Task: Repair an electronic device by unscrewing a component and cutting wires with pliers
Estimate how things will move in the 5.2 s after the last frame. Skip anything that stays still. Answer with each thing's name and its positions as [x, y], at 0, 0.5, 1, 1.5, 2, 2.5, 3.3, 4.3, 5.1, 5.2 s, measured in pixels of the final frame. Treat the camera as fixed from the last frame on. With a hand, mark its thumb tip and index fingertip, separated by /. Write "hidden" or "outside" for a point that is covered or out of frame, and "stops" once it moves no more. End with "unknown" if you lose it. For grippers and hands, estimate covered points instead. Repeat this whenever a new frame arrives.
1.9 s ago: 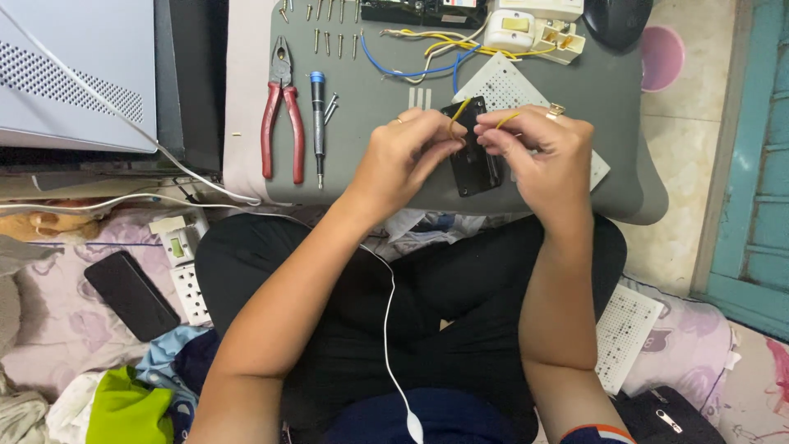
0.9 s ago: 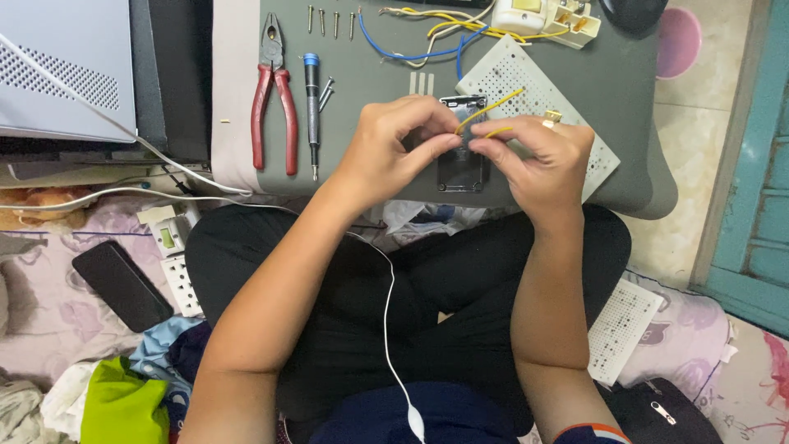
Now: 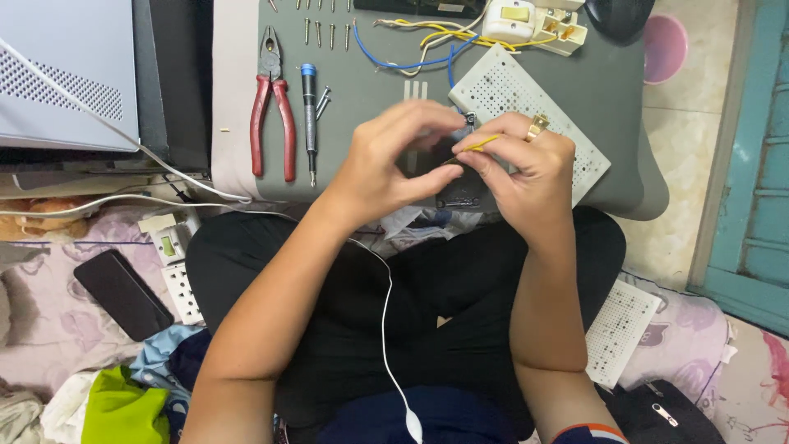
red-handled pliers: [271, 89] [271, 89] [271, 89] [271, 89] [272, 92] [251, 51] [346, 107] [413, 167] [400, 185] [400, 184]
left hand: [465, 167]/[461, 136] [465, 149]/[463, 149] [452, 145]/[453, 144] [435, 140]/[443, 122] [290, 137]/[251, 88] [244, 111]/[265, 96] [316, 140]/[357, 125] [422, 170]/[389, 159] [409, 167]/[396, 154] [410, 168]/[393, 159]
right hand: [457, 145]/[458, 150] [449, 146]/[439, 155] [451, 142]/[438, 166] [449, 143]/[434, 158] [480, 138]/[461, 151] [483, 133]/[466, 146] [484, 136]/[466, 152] [469, 183]/[458, 183] [450, 188]/[444, 204] [448, 186]/[445, 204]

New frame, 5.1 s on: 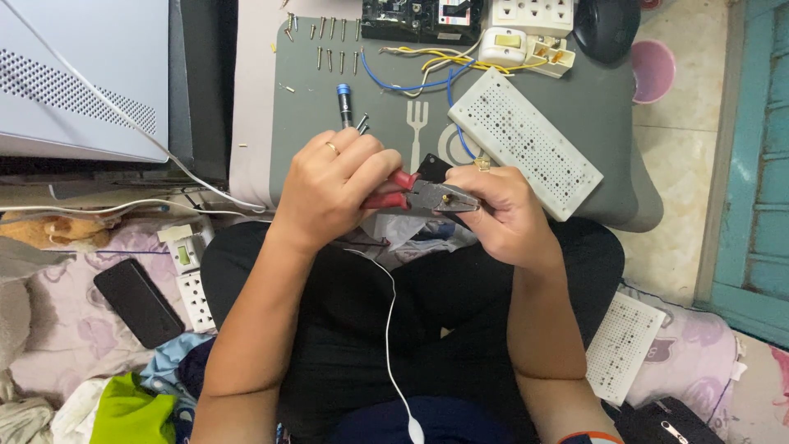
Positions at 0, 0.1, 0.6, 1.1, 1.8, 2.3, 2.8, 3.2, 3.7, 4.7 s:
black socket block with yellow wires: [444, 183] [443, 182] [463, 200] [538, 177] [523, 187] [517, 186] [539, 189] [537, 187] [521, 187] [537, 198]
red-handled pliers: [402, 191] [401, 191] [397, 180] [410, 249] [358, 184] [294, 149] [301, 156] stops
left hand: [410, 174]/[399, 163] [411, 176]/[396, 168] [394, 170]/[396, 168] [416, 257]/[393, 262] [356, 201]/[374, 172] [297, 165]/[295, 158] [288, 93]/[268, 95] [254, 91]/[256, 72] [230, 120]/[236, 104] [240, 144]/[248, 135]
right hand: [447, 193]/[442, 209] [445, 191]/[443, 209] [467, 181]/[456, 193] [588, 139]/[562, 154] [581, 147]/[559, 161] [568, 142]/[548, 158] [601, 148]/[573, 155] [598, 144]/[570, 152] [582, 141]/[557, 151] [608, 161]/[579, 163]

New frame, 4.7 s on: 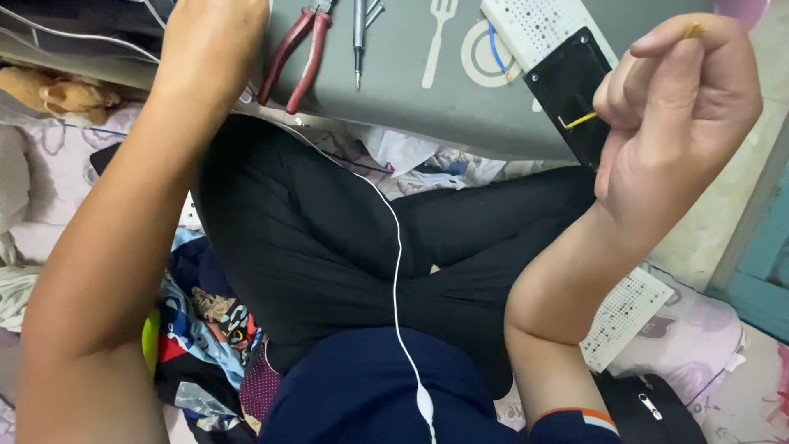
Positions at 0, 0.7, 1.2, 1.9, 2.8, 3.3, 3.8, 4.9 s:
black socket block with yellow wires: [577, 99] [576, 98] [574, 103] [532, 72] [561, 88] [596, 75] [510, 95] outside
white perforated mounting board: [549, 25] [549, 25] [549, 25] [549, 25] [549, 25] [549, 25] [549, 25] [599, 15]
left hand: [245, 20]/[255, 11] [200, 43]/[213, 35] [219, 39]/[236, 34] [446, 148]/[452, 144] [427, 219]/[418, 203] [550, 28]/[571, 34] [510, 75]/[496, 50] outside
right hand: [689, 41]/[643, 57] [686, 43]/[647, 58] [688, 46]/[646, 60] [658, 32]/[617, 44] [663, 55]/[653, 101] [762, 48]/[750, 32] [650, 28]/[653, 5] [584, 39]/[620, 3]

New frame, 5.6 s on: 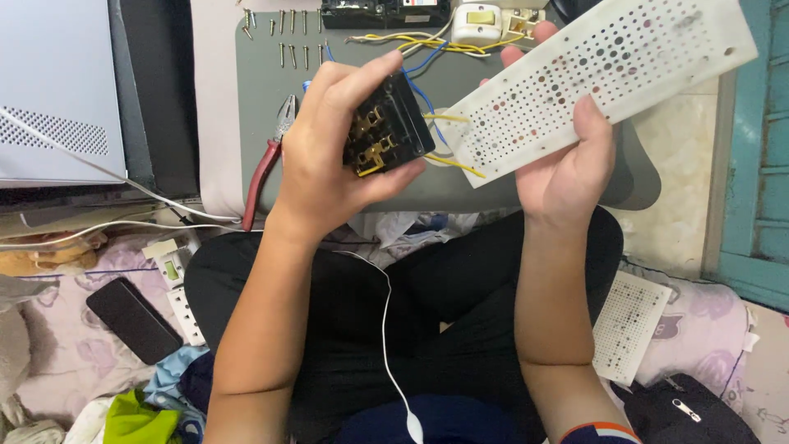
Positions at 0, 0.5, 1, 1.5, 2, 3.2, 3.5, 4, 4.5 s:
black socket block with yellow wires: [386, 128] [386, 132] [386, 131] [398, 145] [376, 116] [451, 144] [455, 141] [485, 131] [483, 134]
white perforated mounting board: [594, 84] [589, 87] [592, 90] [587, 85] [577, 99] [547, 91] [535, 86] [549, 78] [535, 88]
left hand: [428, 149]/[388, 61] [430, 156]/[386, 67] [428, 151]/[385, 64] [437, 178]/[395, 94] [413, 142]/[373, 64] [482, 174]/[448, 100] [482, 168]/[439, 95] [470, 192]/[459, 103] [452, 185]/[460, 108]
right hand: [582, 100]/[567, 35] [579, 103]/[570, 39] [584, 109]/[568, 44] [587, 109]/[567, 45] [587, 122]/[547, 57] [544, 146]/[532, 81] [444, 155]/[482, 79] [512, 129]/[530, 52] [502, 131]/[510, 59]

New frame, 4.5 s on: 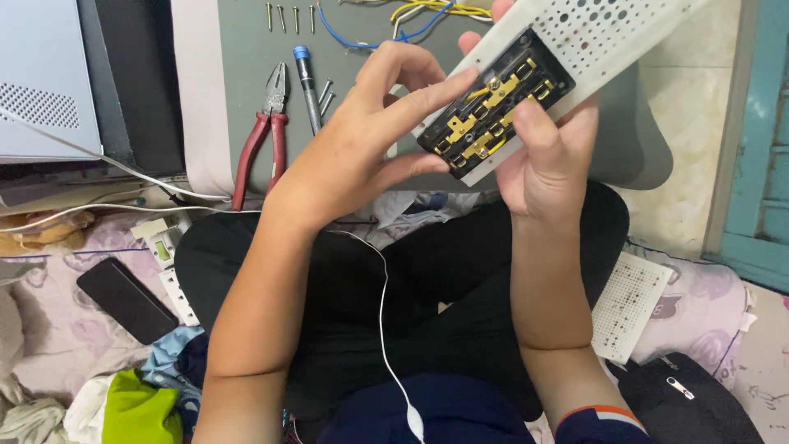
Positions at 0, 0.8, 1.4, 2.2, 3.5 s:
black socket block with yellow wires: [496, 105] [506, 115] [543, 71] [530, 78] [507, 85]
white perforated mounting board: [565, 47] [616, 33] [617, 17] [588, 25] [576, 17]
blue-capped precision screwdriver: [309, 99] [309, 99] [309, 99] [283, 97] [267, 110]
left hand: [459, 161]/[471, 74] [455, 166]/[474, 92] [246, 43]/[260, 28] [293, 112]/[260, 91] unknown
right hand: [518, 101]/[528, 18] [530, 124]/[549, 20] [573, 66]/outside [552, 77]/outside [532, 80]/outside

